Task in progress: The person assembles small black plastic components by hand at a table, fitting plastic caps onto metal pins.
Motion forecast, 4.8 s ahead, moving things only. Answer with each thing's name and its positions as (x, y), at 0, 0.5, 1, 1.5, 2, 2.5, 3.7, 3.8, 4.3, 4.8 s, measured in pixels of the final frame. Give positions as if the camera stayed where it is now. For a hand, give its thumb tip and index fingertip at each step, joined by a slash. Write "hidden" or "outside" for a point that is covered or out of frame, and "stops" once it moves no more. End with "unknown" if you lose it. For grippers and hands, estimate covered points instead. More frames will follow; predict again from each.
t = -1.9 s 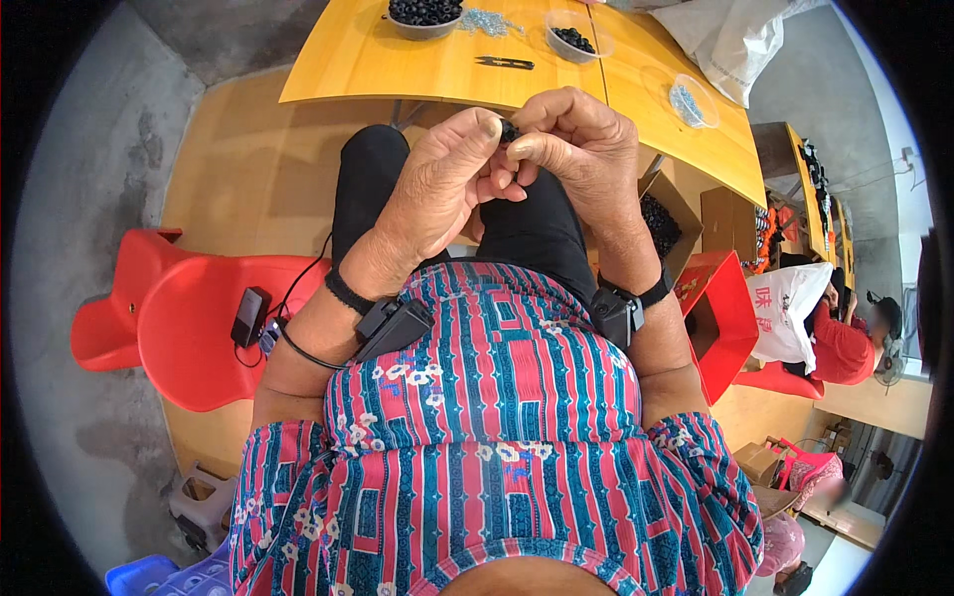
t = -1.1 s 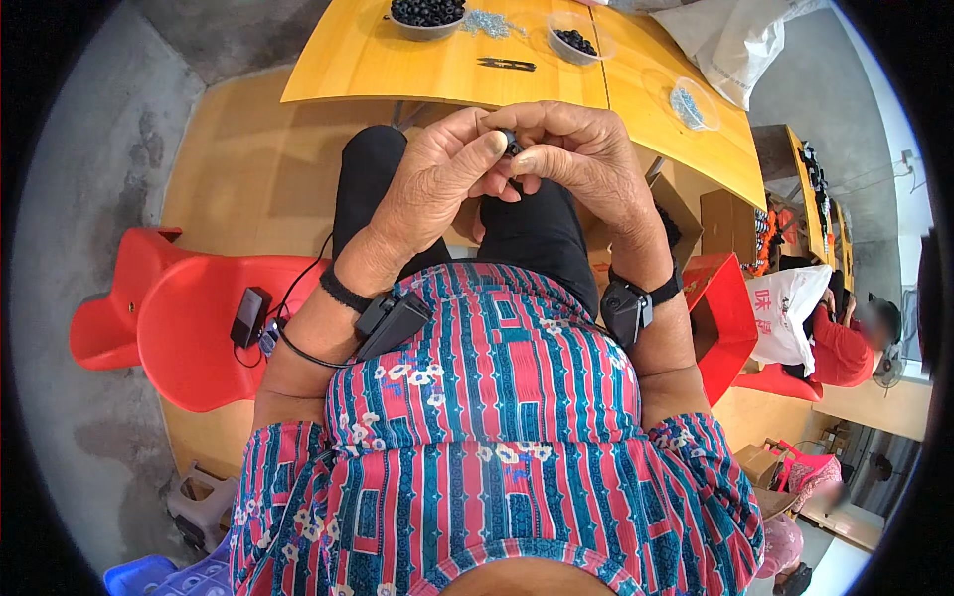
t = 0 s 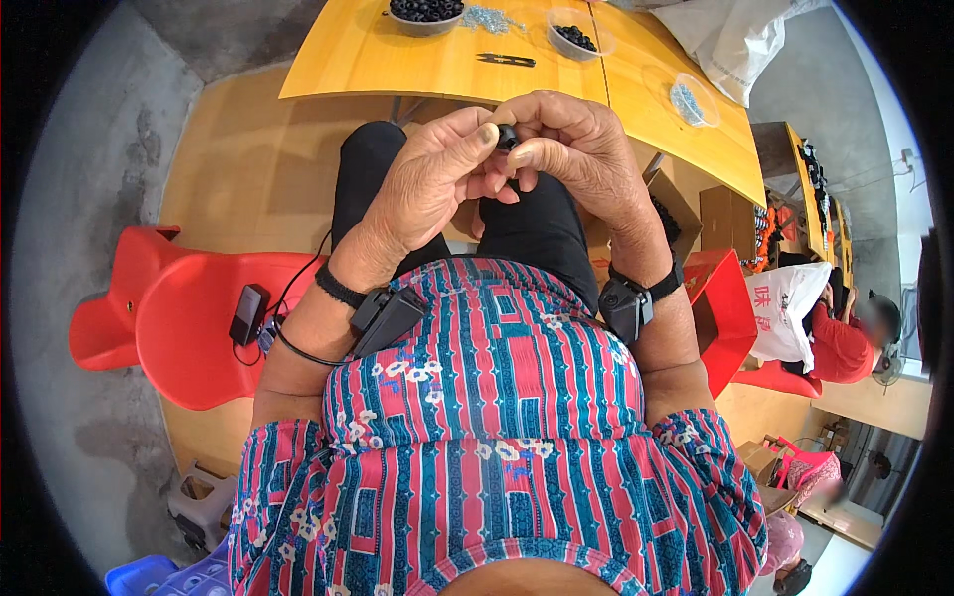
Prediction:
round black plastic cap: (505, 137) (507, 128) (504, 118) (501, 110) (502, 109) (495, 108) (498, 121) stops
small black plastic plunger: hidden (517, 138) (518, 125) (519, 111) (523, 105) (515, 107) hidden hidden (520, 121) (520, 119)
left hand: (487, 120)/(519, 142) (485, 112)/(521, 135) (480, 109)/(515, 125) (474, 107)/(513, 120) (481, 109)/(509, 121) (476, 112)/(502, 119) (485, 121)/(500, 131) (486, 123)/(498, 132) (485, 117)/(513, 131) (480, 118)/(509, 130)
right hand: (510, 150)/(497, 131) (516, 137)/(500, 122) (520, 129)/(514, 104) (524, 115)/(521, 104) (529, 113)/(523, 97) (520, 114)/(526, 101) (516, 133)/(528, 114) (513, 132)/(525, 115) (522, 122)/(520, 109) (521, 121)/(521, 107)

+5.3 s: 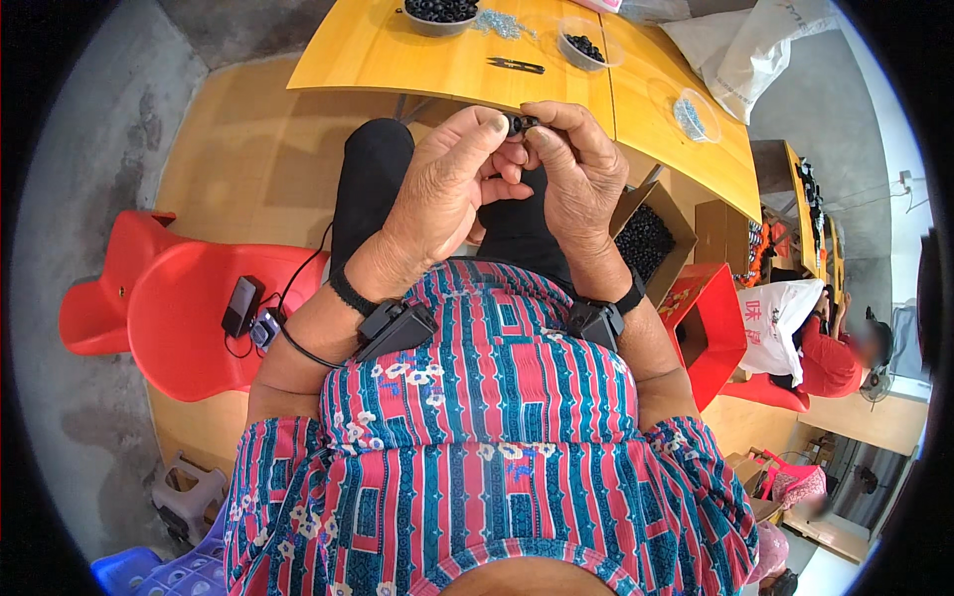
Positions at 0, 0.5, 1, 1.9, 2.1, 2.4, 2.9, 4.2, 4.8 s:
round black plastic cap: (513, 124) (507, 122) (502, 120) (501, 119) (505, 121) (503, 120) (502, 131) (508, 153) (507, 154)
small black plastic plunger: (529, 122) (529, 120) (522, 121) (522, 120) (520, 119) (517, 120) (514, 134) hidden hidden
left hand: (491, 118)/(515, 135) (489, 116)/(512, 135) (484, 115)/(508, 132) (485, 114)/(509, 131) (486, 114)/(510, 131) (488, 115)/(509, 132) (491, 124)/(506, 135) (534, 192)/(506, 160) (536, 181)/(505, 150)
right hand: (531, 131)/(530, 115) (534, 127)/(534, 114) (528, 126)/(529, 113) (525, 127)/(527, 113) (527, 125)/(528, 112) (526, 126)/(527, 113) (520, 140)/(520, 127) (511, 174)/(497, 146) (513, 168)/(497, 142)

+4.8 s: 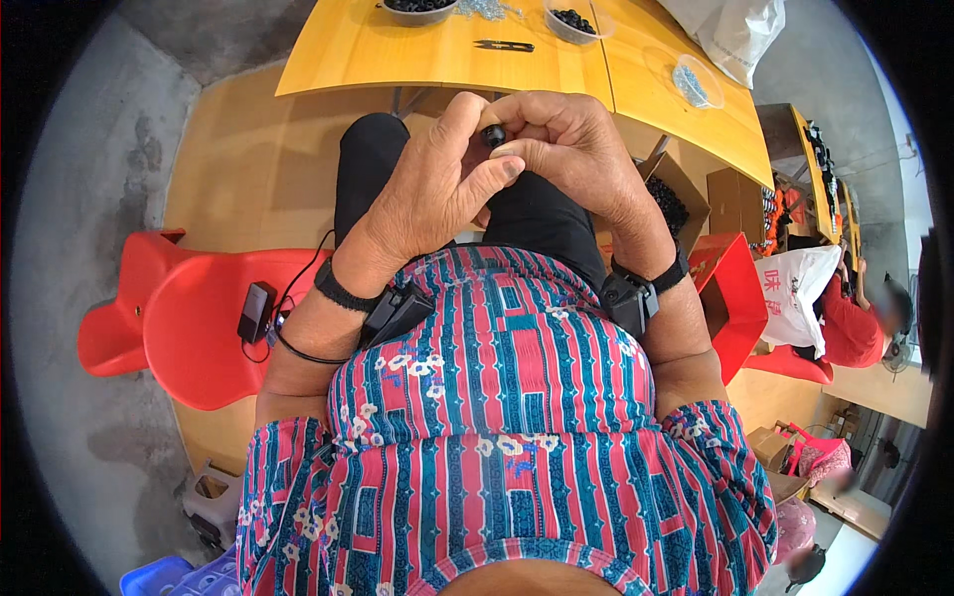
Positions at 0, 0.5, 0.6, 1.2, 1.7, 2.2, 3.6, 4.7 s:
round black plastic cap: (493, 136) (499, 130) (498, 131) (509, 126) (507, 126) (501, 127) (492, 120) (573, 48)
left hand: (525, 160)/(492, 131) (524, 157)/(498, 122) (526, 157)/(499, 123) (485, 117)/(502, 128) (487, 117)/(509, 132) (526, 153)/(506, 126) (468, 113)/(490, 121) (466, 127)/(488, 126)
right hand: (502, 149)/(482, 123) (508, 146)/(489, 121) (509, 146)/(490, 121) (513, 147)/(498, 115) (514, 143)/(496, 115) (511, 143)/(496, 114) (497, 137)/(488, 105) (579, 56)/(577, 48)

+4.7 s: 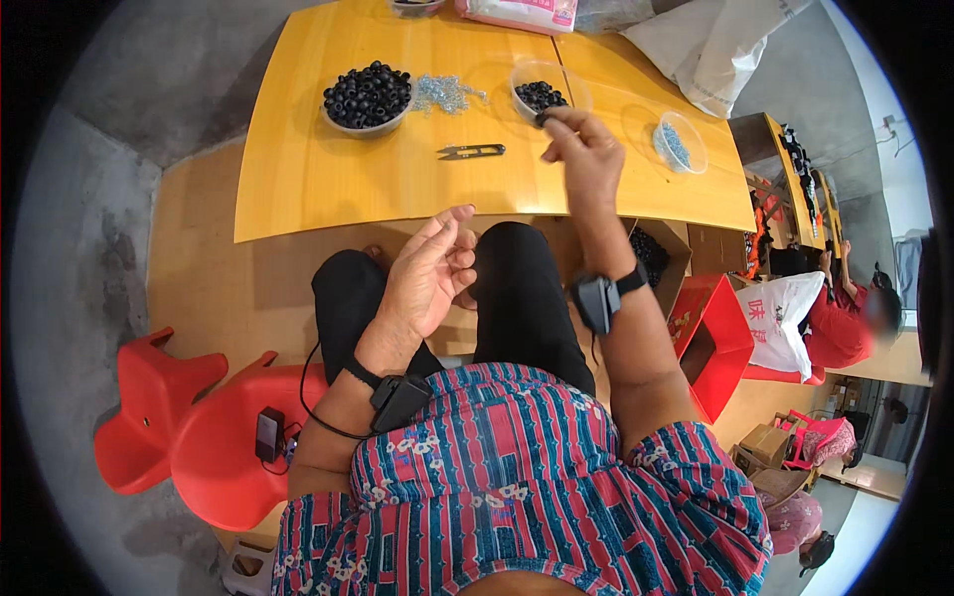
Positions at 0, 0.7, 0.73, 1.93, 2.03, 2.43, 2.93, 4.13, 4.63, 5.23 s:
round black plastic cap: hidden hidden hidden (398, 163) (403, 169) (395, 185) (377, 185) (378, 175) stops
left hand: (446, 220)/(466, 212) (407, 185)/(423, 181) (409, 189)/(425, 186) (378, 182)/(403, 175) (381, 184)/(408, 181) (375, 191)/(401, 185) (365, 193)/(380, 178) (367, 182)/(381, 167) stops
right hand: (549, 127)/(547, 117) (423, 130)/(421, 116) (412, 130)/(411, 115) (405, 172)/(399, 153) (408, 181)/(400, 162) (403, 170)/(393, 154) (369, 150)/(353, 121) (377, 141)/(378, 119) (365, 145)/(367, 119) (376, 118)/(371, 109)

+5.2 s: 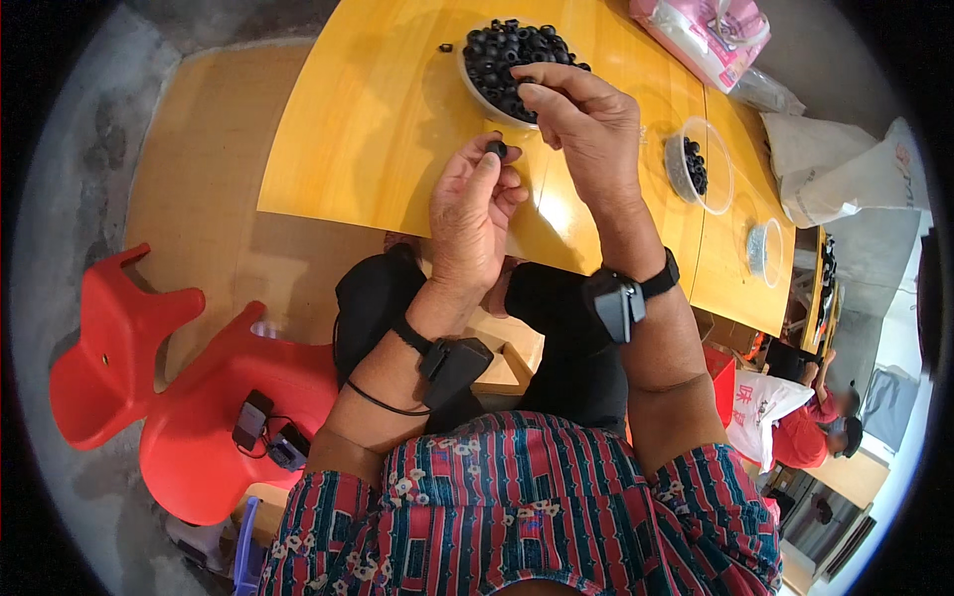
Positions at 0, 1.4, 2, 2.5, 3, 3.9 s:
round black plastic cap: (495, 149) (503, 158) (498, 156) (517, 156) (526, 159) (537, 163)
small black plastic plunger: (526, 82) hidden hidden hidden (602, 187) (598, 197)
left hand: (490, 154)/(498, 138) (494, 164)/(500, 144) (492, 162)/(496, 143) (510, 163)/(514, 145) (521, 167)/(528, 148) (537, 179)/(537, 149)
right hand: (528, 94)/(522, 81) (581, 157)/(575, 135) (552, 144)/(567, 140) (557, 145)/(568, 141) (567, 174)/(572, 174) (566, 184)/(567, 185)

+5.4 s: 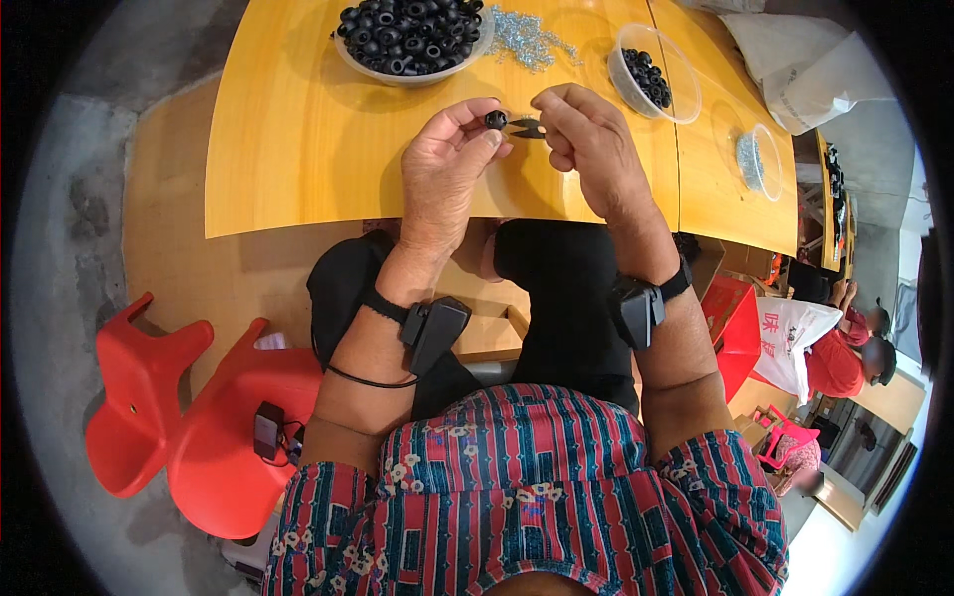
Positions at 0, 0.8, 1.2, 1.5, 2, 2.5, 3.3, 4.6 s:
round black plastic cap: (495, 119) (481, 134) (483, 168) (493, 165) (526, 166) (533, 175) stops
small black plastic plunger: hidden (552, 147) (546, 163) (548, 158) (571, 163) (576, 182) (577, 180) (581, 170)
small silver metal spring: (499, 118) (485, 132) (486, 165) (496, 162) (530, 163) (539, 172) (547, 172) (547, 171)
left hand: (497, 134)/(494, 104) (475, 149)/(479, 120) (470, 185)/(479, 154) (477, 183)/(491, 148) (500, 181)/(525, 143) (510, 191)/(534, 151) (521, 193)/(536, 150) (519, 190)/(537, 149)
right hand: (545, 105)/(533, 108) (577, 130)/(543, 135) (580, 156)/(533, 149) (572, 161)/(531, 145) (589, 172)/(567, 140) (593, 196)/(588, 170) (587, 193)/(586, 161) (599, 171)/(590, 153)

